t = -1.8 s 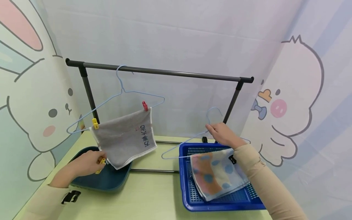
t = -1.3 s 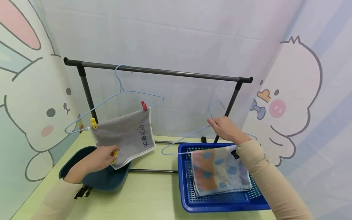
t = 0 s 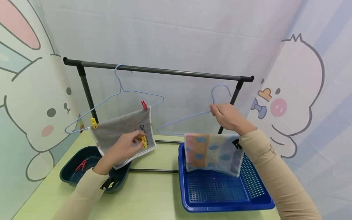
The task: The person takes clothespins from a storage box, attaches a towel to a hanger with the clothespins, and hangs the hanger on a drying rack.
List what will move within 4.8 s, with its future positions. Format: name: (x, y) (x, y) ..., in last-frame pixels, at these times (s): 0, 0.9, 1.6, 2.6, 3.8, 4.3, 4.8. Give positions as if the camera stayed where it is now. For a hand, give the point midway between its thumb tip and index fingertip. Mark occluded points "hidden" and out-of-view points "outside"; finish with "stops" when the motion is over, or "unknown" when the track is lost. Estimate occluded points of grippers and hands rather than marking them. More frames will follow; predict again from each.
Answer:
light blue wire hanger: (212, 113) (210, 111) (212, 111) (212, 113) (214, 105) (210, 105) (211, 104)
pastel towel with blue dots: (213, 153) (220, 153) (215, 156) (214, 157) (213, 151) (209, 147) (208, 144)
yellow clothespin: (144, 142) (169, 136) (176, 131) (182, 130) (185, 125) (183, 122) (182, 118)
left hand: (144, 143) (169, 135) (174, 129) (182, 129) (186, 125) (183, 121) (183, 117)
right hand: (215, 111) (212, 109) (212, 108) (213, 110) (215, 102) (212, 102) (212, 101)

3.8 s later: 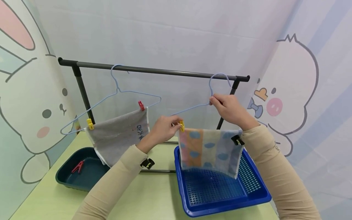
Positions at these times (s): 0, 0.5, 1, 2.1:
pastel towel with blue dots: (210, 151) (206, 146) stops
yellow clothespin: (182, 125) (179, 122) (179, 118) (183, 116)
left hand: (183, 125) (180, 121) (180, 117) (155, 140)

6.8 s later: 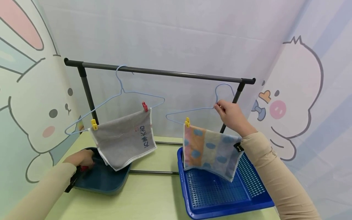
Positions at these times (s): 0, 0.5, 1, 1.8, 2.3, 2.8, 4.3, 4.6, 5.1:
light blue wire hanger: (214, 109) (214, 109) (214, 110) (213, 111) (214, 110) (216, 107) (221, 94) (220, 92) (213, 93)
pastel towel with blue dots: (212, 152) (212, 152) (212, 153) (211, 153) (212, 153) (212, 151) (213, 143) (212, 144) (204, 144)
yellow clothespin: (188, 122) (187, 123) (187, 124) (187, 124) (187, 126) (187, 123) (187, 113) (185, 113) (177, 112)
red clothespin: hidden (88, 165) (91, 168) (109, 170) (123, 157) (133, 150) (163, 133) (169, 132) (180, 132)
right hand: (217, 108) (217, 108) (217, 109) (216, 109) (216, 109) (218, 105) (223, 91) (223, 90) (215, 90)

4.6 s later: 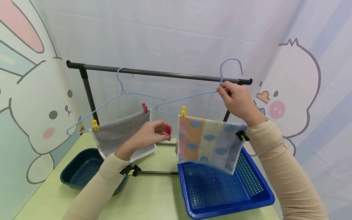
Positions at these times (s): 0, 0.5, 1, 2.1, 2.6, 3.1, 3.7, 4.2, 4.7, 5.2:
light blue wire hanger: (217, 92) (211, 93) (203, 102) (194, 116) (192, 118) (188, 121) stops
pastel towel with blue dots: (210, 142) (202, 143) (198, 149) (193, 158) (192, 159) (191, 160) (192, 161) stops
yellow clothespin: (184, 112) (176, 112) (170, 118) (162, 131) (160, 132) (157, 135) stops
red clothespin: (168, 131) (179, 132) (185, 134) (196, 139) (198, 140) (203, 144) (206, 148) (209, 148) stops
left hand: (170, 134) (181, 132) (187, 134) (198, 138) (201, 140) (207, 144) (210, 148) (212, 147) (215, 149) (215, 150)
right hand: (220, 90) (213, 90) (205, 101) (196, 116) (193, 118) (190, 120) stops

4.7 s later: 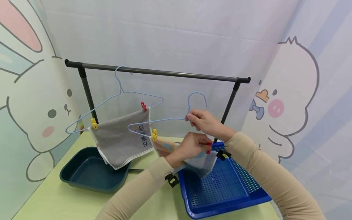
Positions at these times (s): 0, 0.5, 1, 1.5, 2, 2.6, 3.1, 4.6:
light blue wire hanger: (186, 120) (186, 120) (186, 121) (188, 120) (190, 118) (192, 118) (192, 118) (190, 102)
pastel towel with blue dots: (189, 161) (189, 162) (189, 163) (190, 162) (189, 158) (188, 157) (187, 155) (184, 148)
yellow clothespin: (155, 135) (154, 135) (154, 136) (156, 134) (158, 133) (160, 133) (162, 134) (162, 125)
left hand: (213, 147) (213, 148) (213, 148) (213, 148) (204, 146) (187, 131) (168, 117) (164, 112)
right hand: (187, 119) (188, 120) (187, 120) (190, 119) (192, 118) (193, 118) (193, 118) (197, 103)

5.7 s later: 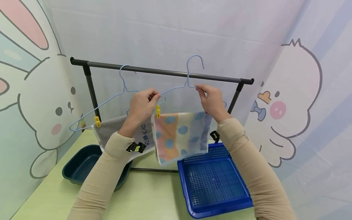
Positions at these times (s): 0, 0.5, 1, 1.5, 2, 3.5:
light blue wire hanger: (187, 86) (183, 81) (183, 81) (183, 86) (183, 90) (185, 96)
pastel towel with blue dots: (181, 136) (179, 131) (177, 127) (177, 128) (178, 129) (180, 133)
yellow clothespin: (158, 111) (155, 107) (155, 106) (158, 111) (160, 114) (164, 121)
left hand: (159, 96) (156, 91) (156, 91) (159, 97) (161, 102) (164, 111)
right hand: (197, 86) (194, 81) (193, 81) (192, 85) (191, 89) (193, 96)

